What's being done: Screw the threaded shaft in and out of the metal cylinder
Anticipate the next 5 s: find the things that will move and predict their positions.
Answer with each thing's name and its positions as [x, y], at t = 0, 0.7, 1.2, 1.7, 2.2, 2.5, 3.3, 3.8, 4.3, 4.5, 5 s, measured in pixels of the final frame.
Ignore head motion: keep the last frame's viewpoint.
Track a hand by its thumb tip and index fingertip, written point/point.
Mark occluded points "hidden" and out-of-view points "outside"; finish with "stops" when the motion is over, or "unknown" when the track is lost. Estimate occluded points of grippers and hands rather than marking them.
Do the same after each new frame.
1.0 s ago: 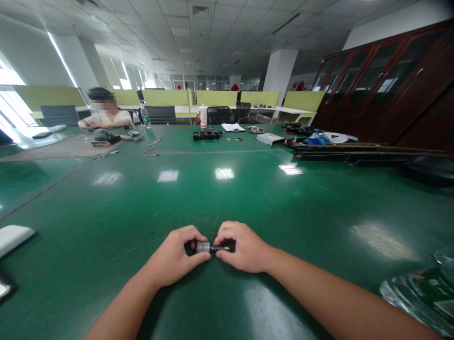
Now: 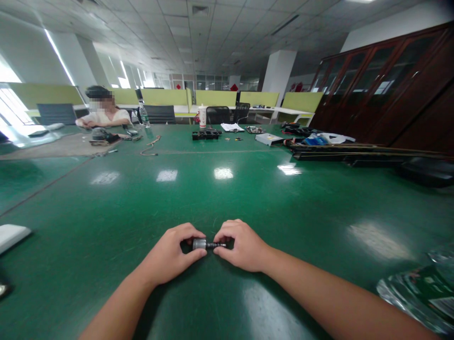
black threaded coil piece: [223, 245] [224, 241] [229, 236] [224, 240] stops
left hand: [205, 251]/[207, 244] [200, 246]/[202, 238] [200, 245]/[201, 236] [206, 252]/[208, 240] [204, 249]/[206, 240] [203, 252]/[203, 242] [205, 250]/[204, 243] [205, 248]/[203, 241] stops
right hand: [216, 252]/[215, 247] [219, 246]/[218, 244] [224, 241]/[223, 238] [216, 247]/[211, 240] [215, 250]/[210, 244] [214, 244]/[209, 240] [215, 249]/[210, 243] [215, 248]/[211, 243] [215, 249]/[212, 243] [215, 248]/[213, 243] [217, 245]/[216, 241]

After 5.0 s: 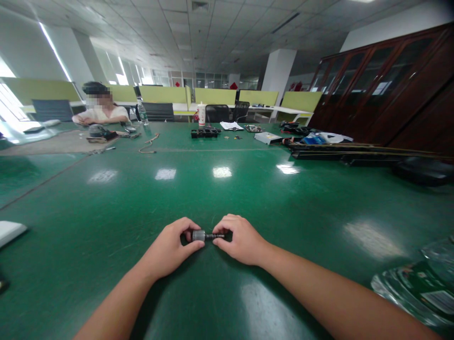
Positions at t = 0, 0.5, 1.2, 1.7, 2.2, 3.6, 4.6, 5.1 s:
black threaded coil piece: [222, 236] [224, 235] [228, 229] [224, 232] [222, 235] [221, 238] [222, 237] [225, 232]
right hand: [215, 241]/[214, 237] [218, 239]/[217, 236] [224, 233]/[222, 231] [218, 239]/[212, 232] [215, 240]/[209, 236] [212, 245]/[207, 240] [215, 242]/[212, 238] [218, 237]/[217, 235]

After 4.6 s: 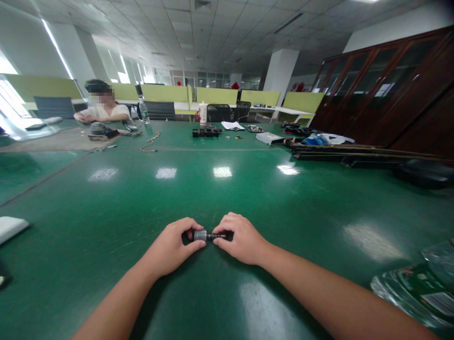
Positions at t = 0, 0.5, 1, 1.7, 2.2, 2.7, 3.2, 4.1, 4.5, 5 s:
black threaded coil piece: [223, 236] [226, 231] [231, 226] [228, 229] [224, 235] [222, 237] [223, 236] [223, 235] stops
right hand: [215, 241]/[212, 237] [219, 236]/[217, 234] [226, 231]/[224, 229] [222, 234]/[219, 232] [215, 238]/[212, 235] [213, 244]/[210, 237] [214, 241]/[210, 238] [216, 243]/[214, 237] [217, 240]/[215, 237] [219, 237]/[217, 235]

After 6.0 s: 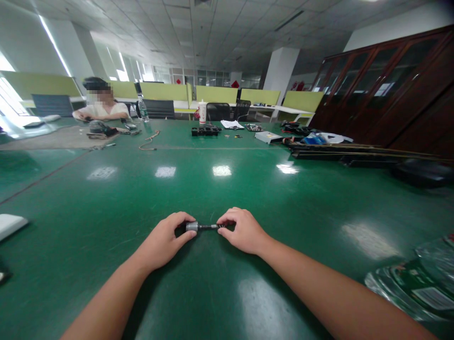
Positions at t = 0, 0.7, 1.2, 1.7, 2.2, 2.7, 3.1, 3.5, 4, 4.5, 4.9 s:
metal cylinder with shaft: [192, 227] [198, 233] [197, 235] [197, 234] [197, 234] [195, 232] [194, 232] [190, 228] [195, 234] stops
black threaded coil piece: [226, 225] [220, 233] [219, 235] [219, 235] [220, 235] [222, 233] [224, 230] [226, 225] [217, 234] stops
left hand: [195, 231]/[196, 225] [202, 236]/[202, 232] [201, 242]/[201, 234] [201, 241]/[201, 233] [200, 241]/[200, 233] [199, 239]/[199, 231] [198, 237]/[197, 230] [195, 234]/[194, 228] [197, 240]/[198, 231] stops
right hand: [220, 230]/[217, 228] [212, 237]/[207, 234] [210, 242]/[205, 235] [212, 240]/[207, 237] [212, 242]/[210, 236] [216, 237]/[214, 234] [219, 234]/[217, 232] [221, 231]/[219, 229] [211, 240]/[205, 230] [208, 239]/[205, 235] [207, 239]/[204, 234]

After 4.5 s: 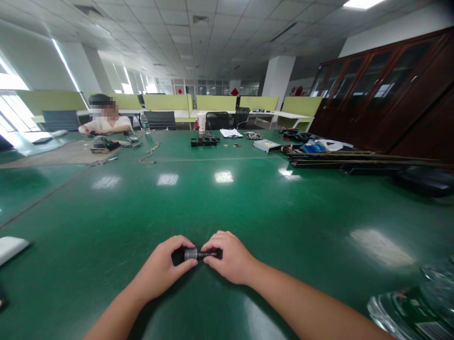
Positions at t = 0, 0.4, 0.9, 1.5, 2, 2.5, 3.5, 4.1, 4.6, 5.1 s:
black threaded coil piece: [212, 254] [211, 254] [212, 253] [211, 253] [210, 253] [211, 254] [212, 255] [215, 250] [222, 244] [212, 249]
right hand: [205, 260]/[202, 256] [204, 260]/[200, 255] [204, 260]/[200, 255] [203, 259]/[198, 252] [204, 261]/[199, 252] [204, 261]/[201, 254] [205, 261]/[206, 255] [211, 256]/[212, 252] [217, 248]/[216, 246] [210, 255]/[205, 245]

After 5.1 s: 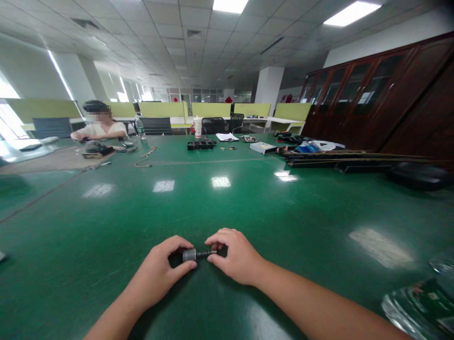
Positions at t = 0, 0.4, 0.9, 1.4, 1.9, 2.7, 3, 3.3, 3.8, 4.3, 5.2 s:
black threaded coil piece: [212, 252] [212, 256] [214, 257] [215, 260] [216, 259] [216, 259] [218, 254] [224, 246] [223, 247] [214, 257] [215, 258]
right hand: [211, 259]/[205, 248] [209, 262]/[200, 252] [208, 265]/[203, 258] [205, 270]/[202, 261] [208, 268]/[204, 261] [208, 266]/[209, 260] [211, 261]/[211, 257] [219, 252]/[218, 250] [217, 252]/[217, 250] [207, 262]/[203, 258] [205, 267]/[203, 261]

